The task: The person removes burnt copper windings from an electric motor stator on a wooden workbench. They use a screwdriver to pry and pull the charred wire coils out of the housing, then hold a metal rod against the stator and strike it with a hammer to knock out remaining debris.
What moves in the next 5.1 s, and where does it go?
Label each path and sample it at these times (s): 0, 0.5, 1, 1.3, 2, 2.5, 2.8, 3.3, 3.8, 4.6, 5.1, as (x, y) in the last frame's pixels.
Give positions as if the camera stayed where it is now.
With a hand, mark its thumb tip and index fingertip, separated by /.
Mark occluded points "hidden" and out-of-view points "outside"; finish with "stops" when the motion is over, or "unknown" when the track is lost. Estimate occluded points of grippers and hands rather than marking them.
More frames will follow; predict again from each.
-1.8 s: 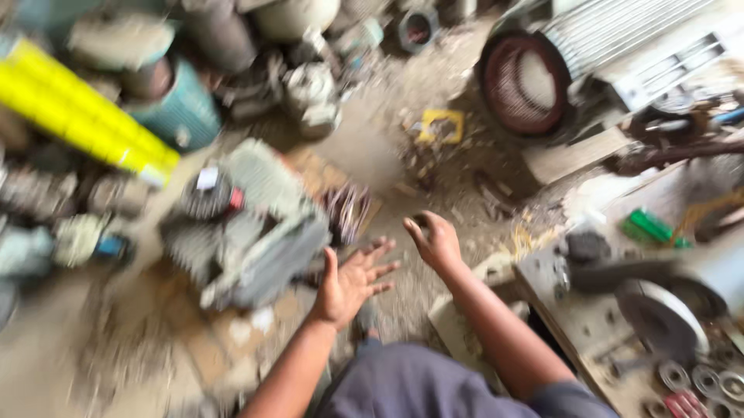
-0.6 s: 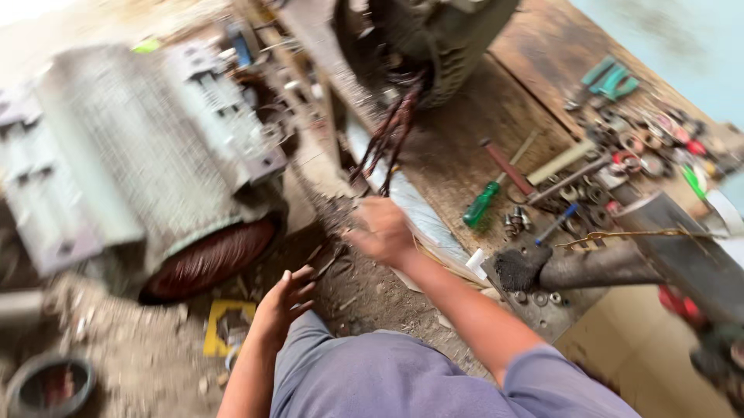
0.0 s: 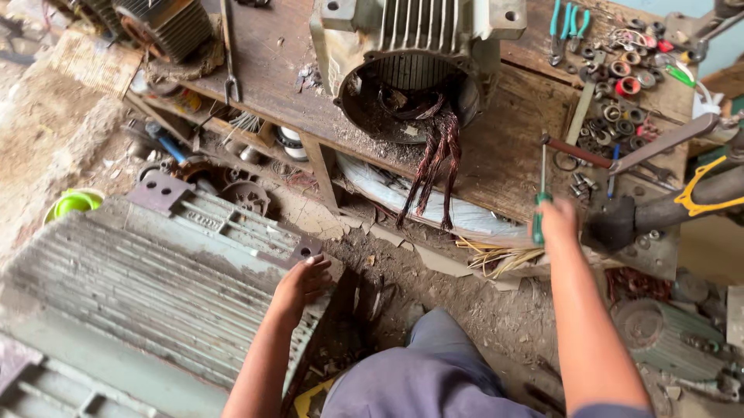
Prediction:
green-handled screwdriver: (542, 195) (414, 244) (387, 177) (385, 167) (379, 162) (383, 166) (388, 167) (396, 150) (409, 142) (408, 174) (406, 171)
left hand: (309, 260)/(322, 257) (359, 131)/(326, 107) (352, 109)/(318, 90) (356, 122)/(335, 104) (355, 127)/(338, 111) (356, 122)/(336, 108) (354, 132)/(333, 112) (357, 130)/(336, 113) (363, 128)/(342, 110) (395, 124)/(412, 99) (370, 118)/(372, 107)
right hand: (535, 196)/(537, 193) (413, 282)/(417, 255) (375, 216)/(392, 194) (374, 206)/(390, 189) (367, 193)/(379, 195) (361, 193)/(373, 196) (370, 194)/(381, 194) (381, 177)/(394, 181) (404, 181)/(416, 182) (390, 215)/(396, 204) (385, 218)/(392, 205)

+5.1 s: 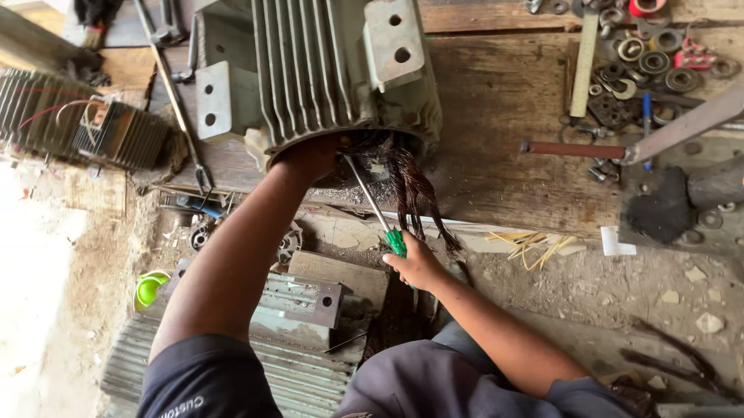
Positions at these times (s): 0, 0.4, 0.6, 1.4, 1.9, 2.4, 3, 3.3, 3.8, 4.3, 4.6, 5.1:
green-handled screwdriver: (379, 216) (378, 214) (378, 215) (383, 223) (383, 201) (385, 179) (440, 234) (544, 214) (526, 149) stops
left hand: (336, 155)/(336, 141) (349, 136)/(344, 131) (356, 135)/(356, 127) (348, 179)/(337, 173) (314, 216)/(303, 205) (321, 164)/(277, 145) (337, 219)/(328, 213) (408, 295)/(407, 282) (566, 318)/(602, 314) outside outside outside
right hand: (384, 256)/(391, 235) (379, 257)/(387, 239) (380, 259)/(385, 239) (386, 260)/(392, 246) (378, 235)/(389, 235) (368, 208)/(384, 192) (448, 276)/(460, 237) (533, 238)/(557, 207) (562, 375)/(569, 309) outside outside outside

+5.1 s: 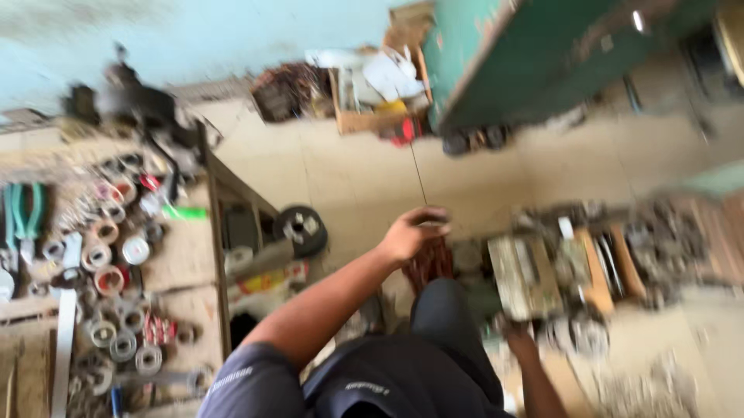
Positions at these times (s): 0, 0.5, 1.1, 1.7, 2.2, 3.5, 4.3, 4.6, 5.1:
left hand: (442, 227)/(444, 215) (333, 113)/(333, 123) outside outside outside outside outside outside outside
right hand: (498, 312)/(512, 319) (438, 167)/(450, 175) outside outside outside outside outside outside outside

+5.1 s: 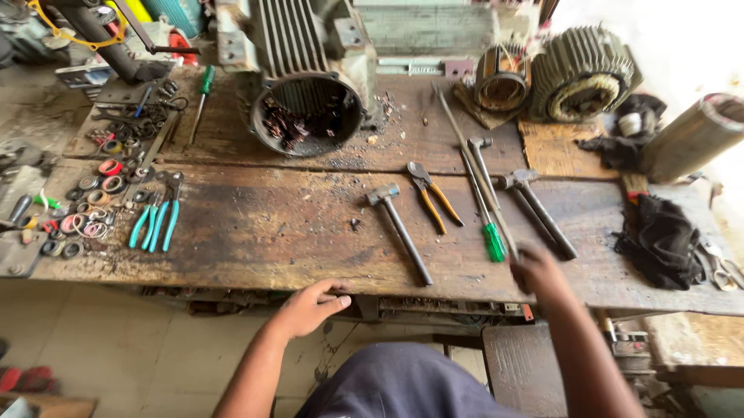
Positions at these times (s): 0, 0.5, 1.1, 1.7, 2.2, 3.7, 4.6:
long metal rod with forked tip: (478, 174) (401, 235) (398, 213) (400, 178) (373, 194) (351, 231) (338, 174)
left hand: (347, 302)/(347, 288) (366, 306)/(380, 317) (293, 263)/(304, 271) (291, 286)/(302, 290) (330, 290)/(332, 295) (365, 227)/(364, 230) (343, 152)/(341, 155)
right hand: (509, 258)/(507, 257) (389, 339)/(395, 315) (238, 209)/(240, 183) (244, 395)/(238, 352) (49, 408)/outside (388, 370)/(393, 328) (366, 269)/(370, 249)

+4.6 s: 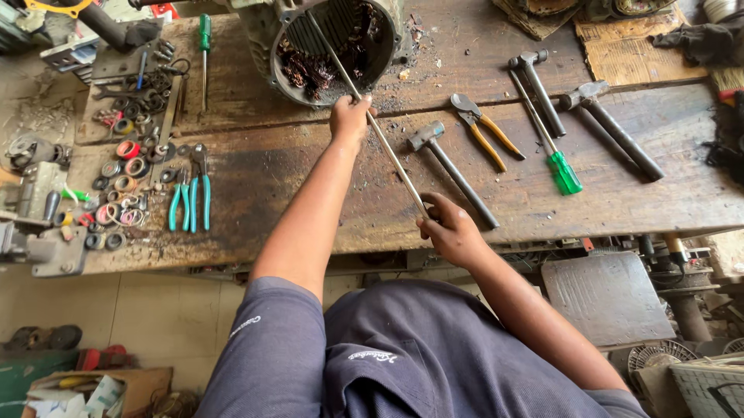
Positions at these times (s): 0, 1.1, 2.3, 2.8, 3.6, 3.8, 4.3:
long metal rod with forked tip: (370, 118) (369, 125) (372, 123) (377, 111) (355, 116) (354, 95) (358, 105)
left hand: (371, 91)/(368, 95) (359, 99)/(363, 103) (360, 98)/(365, 105) (362, 82)/(370, 87) (333, 62)/(336, 64) (347, 123)/(356, 100) (385, 136)/(384, 121)
right hand: (419, 222)/(418, 199) (424, 229)/(425, 195) (433, 224)/(431, 189) (425, 196)/(425, 168) (362, 207)/(370, 174) (362, 193)/(373, 171) (363, 183)/(377, 149)

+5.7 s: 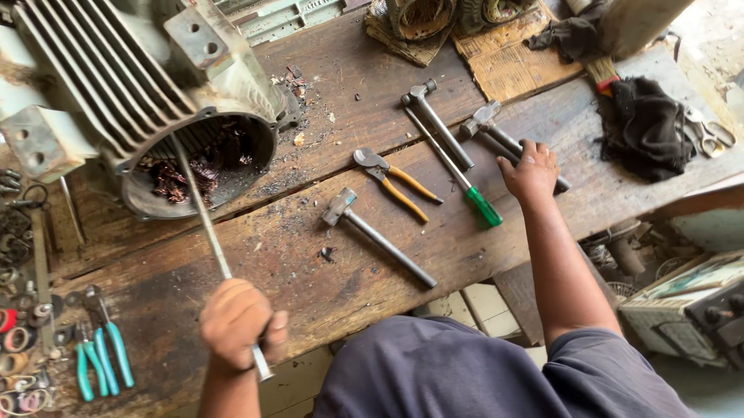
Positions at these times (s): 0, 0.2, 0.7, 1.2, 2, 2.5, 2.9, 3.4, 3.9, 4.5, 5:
long metal rod with forked tip: (219, 253) (209, 261) (229, 250) (284, 214) (273, 189) (257, 196) (261, 196) (271, 192) (271, 194) (277, 203) (274, 190)
large sledge hammer with dark handle: (511, 143) (511, 146) (508, 143) (508, 142) (384, 408) (361, 390) (366, 384) (375, 333) (365, 380) (385, 364) (436, 383)
left hand: (280, 305)/(262, 324) (256, 312)/(249, 324) (284, 291)/(267, 307) (367, 246)/(347, 254) (349, 225)/(336, 221) (328, 216)/(314, 224) (332, 214)/(317, 222) (341, 212)/(326, 219) (344, 212)/(322, 222) (349, 229)/(334, 231) (346, 209)/(326, 218)
right hand: (498, 160)/(522, 141) (503, 160)/(522, 145) (504, 155)/(522, 151) (508, 152)/(516, 167) (411, 375)/(389, 349) (388, 352)/(356, 338) (392, 343)/(364, 321) (389, 314)/(382, 307) (391, 356)/(374, 328) (402, 346)/(381, 327) (408, 340)/(394, 334)

